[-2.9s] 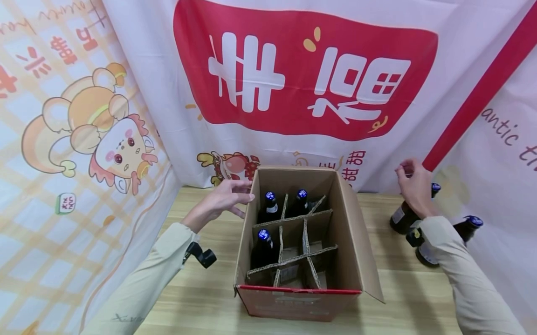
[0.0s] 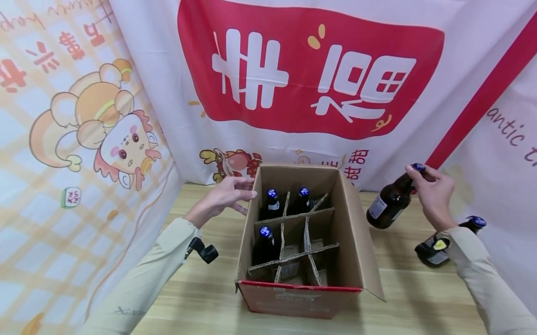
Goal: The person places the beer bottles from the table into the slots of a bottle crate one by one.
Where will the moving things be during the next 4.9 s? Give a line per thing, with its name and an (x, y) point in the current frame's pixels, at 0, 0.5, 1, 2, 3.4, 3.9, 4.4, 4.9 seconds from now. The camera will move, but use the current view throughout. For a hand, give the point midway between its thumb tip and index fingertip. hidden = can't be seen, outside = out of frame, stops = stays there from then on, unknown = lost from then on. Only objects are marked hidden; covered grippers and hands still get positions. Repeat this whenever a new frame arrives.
brown beer bottle with blue cap: (392, 200) (398, 184) (392, 169) (350, 169) (319, 214) (318, 218) (318, 229) (320, 233)
right hand: (406, 165) (413, 146) (414, 125) (364, 114) (306, 182) (305, 192) (310, 211) (302, 210)

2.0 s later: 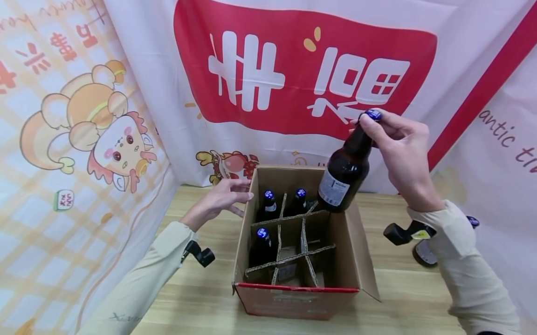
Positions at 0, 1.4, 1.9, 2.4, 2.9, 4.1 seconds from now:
brown beer bottle with blue cap: (347, 170) (316, 215) (315, 219) (315, 230) (317, 234) (317, 234)
right hand: (359, 116) (303, 183) (301, 194) (307, 213) (299, 212) (310, 190)

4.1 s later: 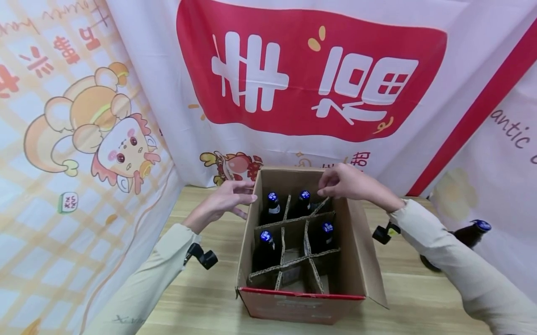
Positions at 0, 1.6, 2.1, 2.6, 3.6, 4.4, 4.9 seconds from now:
brown beer bottle with blue cap: (458, 240) (458, 240) (449, 243) (442, 244) (393, 217) (395, 210) (389, 203)
right hand: (315, 193) (399, 178) unknown

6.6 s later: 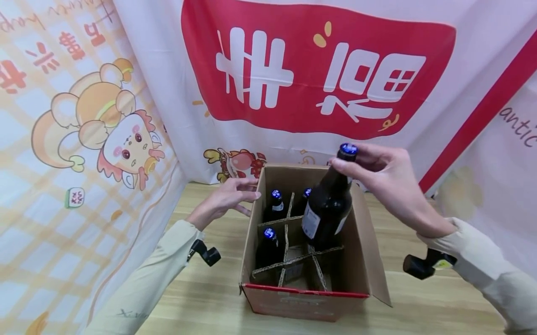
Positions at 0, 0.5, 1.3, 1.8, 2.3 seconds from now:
brown beer bottle with blue cap: (329, 204) (307, 245) (302, 263) (302, 275) (301, 279)
right hand: (333, 157) (302, 198) (287, 234) (292, 269) (298, 274)

